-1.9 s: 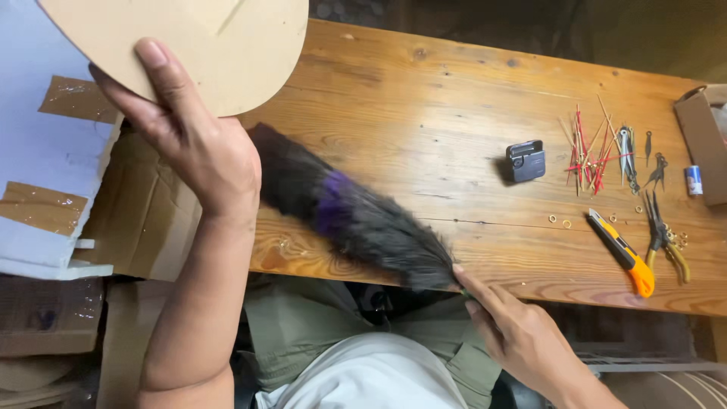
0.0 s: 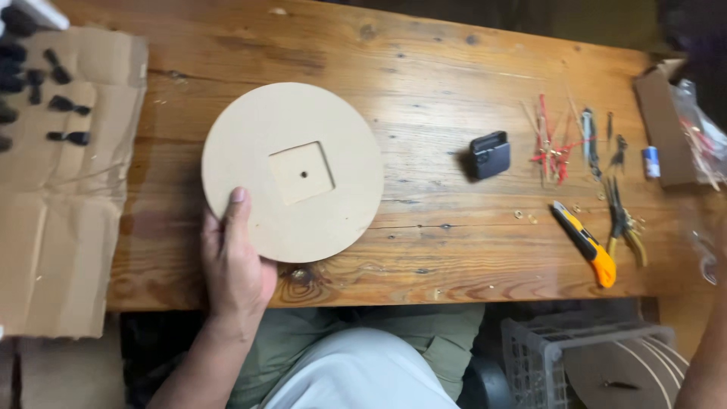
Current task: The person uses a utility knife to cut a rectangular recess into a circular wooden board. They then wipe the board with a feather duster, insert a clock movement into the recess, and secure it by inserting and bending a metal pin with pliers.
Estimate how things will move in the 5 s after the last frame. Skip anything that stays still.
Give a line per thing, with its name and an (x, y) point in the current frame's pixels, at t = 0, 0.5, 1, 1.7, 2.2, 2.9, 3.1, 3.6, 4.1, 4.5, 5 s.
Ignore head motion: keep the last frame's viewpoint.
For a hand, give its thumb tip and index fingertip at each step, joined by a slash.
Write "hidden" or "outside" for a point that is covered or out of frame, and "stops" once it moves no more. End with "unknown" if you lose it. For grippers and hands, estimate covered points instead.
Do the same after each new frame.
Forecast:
round wooden board: (293, 172) (297, 173) (295, 176) (294, 181) (291, 182) (295, 184) (300, 182) (303, 176) (322, 180) stops
black clock movement: (490, 156) (486, 154) (423, 169) (306, 187) (301, 186) (298, 188) (303, 188) (307, 180) (324, 184) stops
left hand: (237, 191)/(235, 168) (243, 200)/(250, 179) (243, 202)/(259, 182) (245, 196)/(265, 176) (245, 195)/(261, 173) (249, 196)/(261, 175) (274, 200)/(266, 177) (275, 195)/(262, 169) (291, 193)/(253, 157) (312, 194)/(254, 148) (310, 193)/(250, 149)
right hand: outside/(720, 174) (463, 171)/(518, 125) (436, 198)/(426, 142) (358, 169)/(279, 201) (343, 182)/(275, 194) (325, 217)/(306, 158) (327, 214)/(313, 160) (371, 173)/(402, 112) (359, 184)/(391, 121) (365, 190)/(394, 122) (361, 199)/(392, 121)

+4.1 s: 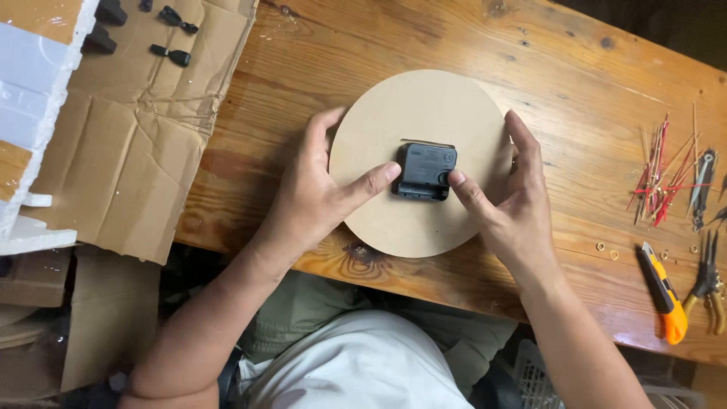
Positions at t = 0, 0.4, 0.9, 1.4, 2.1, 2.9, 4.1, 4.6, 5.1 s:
round wooden board: (420, 164) (424, 163) (420, 162) (419, 164) (421, 164) (422, 168) (450, 191) (449, 188) (446, 180)
black clock movement: (426, 170) (426, 169) (424, 170) (423, 174) (424, 174) (426, 182) (446, 216) (443, 212) (440, 204)
left hand: (392, 173)/(353, 121) (406, 177)/(355, 112) (404, 175)/(350, 113) (403, 182)/(345, 114) (406, 187)/(340, 116) (407, 196)/(338, 125) (424, 234)/(355, 174) (420, 236)/(350, 163) (422, 227)/(344, 157)
right hand: (457, 177)/(511, 116) (460, 185)/(512, 119) (453, 194)/(510, 117) (443, 209)/(506, 119) (441, 208)/(511, 120) (444, 214)/(514, 124) (449, 235)/(580, 155) (449, 227)/(574, 144) (446, 218)/(567, 133)

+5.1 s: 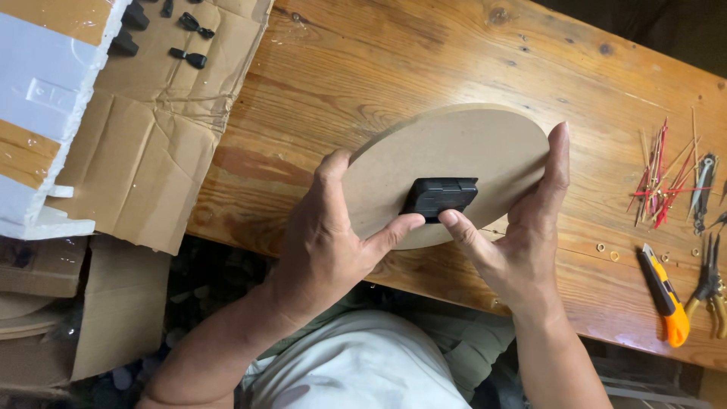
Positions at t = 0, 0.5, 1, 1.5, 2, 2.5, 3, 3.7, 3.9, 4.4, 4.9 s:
round wooden board: (445, 175) (456, 193) (459, 266) (453, 289) (454, 286) (472, 247) (518, 182) (517, 172) (512, 169) (506, 162) (522, 177)
black clock movement: (440, 199) (445, 213) hidden hidden hidden hidden (504, 206) (520, 196) (517, 193) (511, 186) (517, 206)
left hand: (422, 221)/(347, 152) (426, 229)/(357, 179) (389, 267)/(368, 246) (361, 281)/(357, 280) (358, 279)/(359, 275) (402, 250)/(376, 220) (440, 254)/(415, 136) (490, 242)/(469, 209) (489, 229)/(461, 200) (479, 223)/(454, 179) (486, 240)/(459, 188)
right hand: (445, 213)/(561, 130) (449, 232)/(597, 163) (579, 264)/(532, 258) (582, 297)/(526, 274) (574, 298)/(525, 273) (522, 254)/(606, 256) (503, 220)/(606, 171) (513, 217)/(535, 184) (513, 211)/(525, 182) (506, 204)/(521, 184) (508, 220)/(557, 192)

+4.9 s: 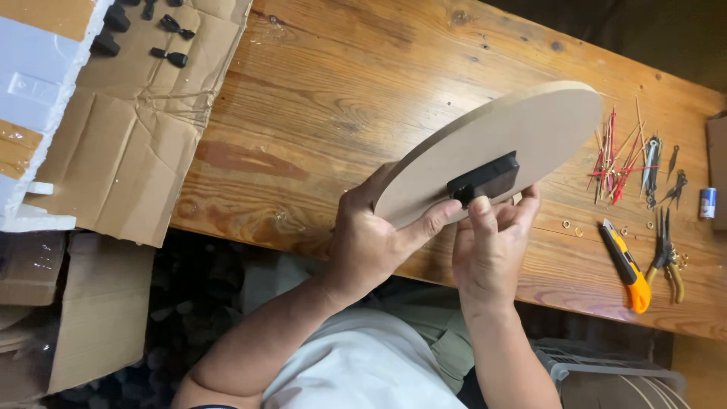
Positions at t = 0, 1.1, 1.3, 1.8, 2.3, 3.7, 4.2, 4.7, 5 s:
round wooden board: (486, 153) (493, 192) (495, 195) (499, 218) (475, 219) (457, 224) stops
black clock movement: (484, 181) (491, 207) (481, 212) hidden hidden hidden hidden hidden hidden
left hand: (457, 210)/(431, 165) (459, 232)/(447, 212) (460, 241)/(427, 175) (456, 221)/(416, 185) (431, 201)/(415, 197) (444, 263)/(444, 216) (444, 258)/(448, 225) (444, 259)/(462, 229) (444, 263)/(466, 233)
right hand: (477, 194)/(521, 170) (481, 226)/(513, 175) (483, 230)/(563, 181) (488, 222)/(577, 223) (504, 228)/(532, 235) (462, 291)/(468, 237) (459, 278)/(463, 234) (461, 276)/(466, 235) (472, 274)/(475, 239)

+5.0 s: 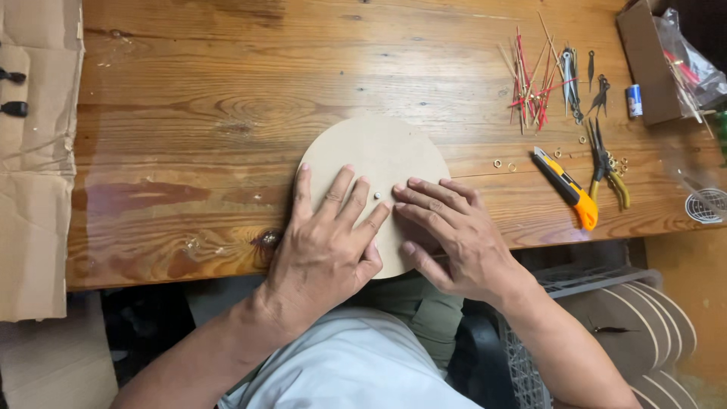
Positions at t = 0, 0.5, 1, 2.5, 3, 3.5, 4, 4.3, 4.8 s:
left hand: (372, 241)/(385, 205) (376, 246)/(378, 206) (398, 289)/(381, 205) (402, 279)/(383, 196) (378, 244)/(380, 191) stops
right hand: (404, 244)/(395, 208) (497, 173)/(507, 164) (499, 167)/(509, 166) (385, 209)/(378, 196) (376, 208)/(378, 204) (383, 205)/(383, 200) (384, 206)/(379, 188) (389, 200)/(377, 197) (387, 204)/(394, 194)

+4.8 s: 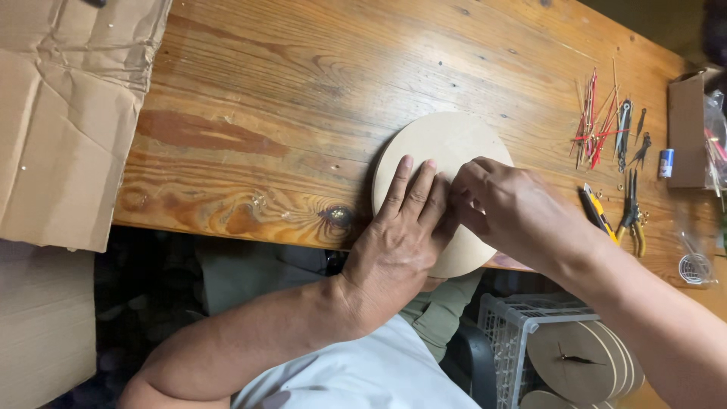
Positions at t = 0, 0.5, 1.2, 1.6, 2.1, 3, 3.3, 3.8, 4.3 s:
left hand: (444, 245)/(463, 193) (443, 281)/(466, 191) (447, 279)/(461, 195) (450, 280)/(448, 209) (446, 280)/(460, 194) (430, 286)/(470, 213) (424, 286)/(466, 211) stops
right hand: (457, 205)/(467, 197) (457, 198)/(470, 199) (460, 209)/(457, 202) (465, 220)/(454, 209) (463, 209)/(462, 207) (670, 232)/(673, 228) (652, 228)/(662, 226) (631, 214)/(639, 211) (636, 210)/(646, 207)

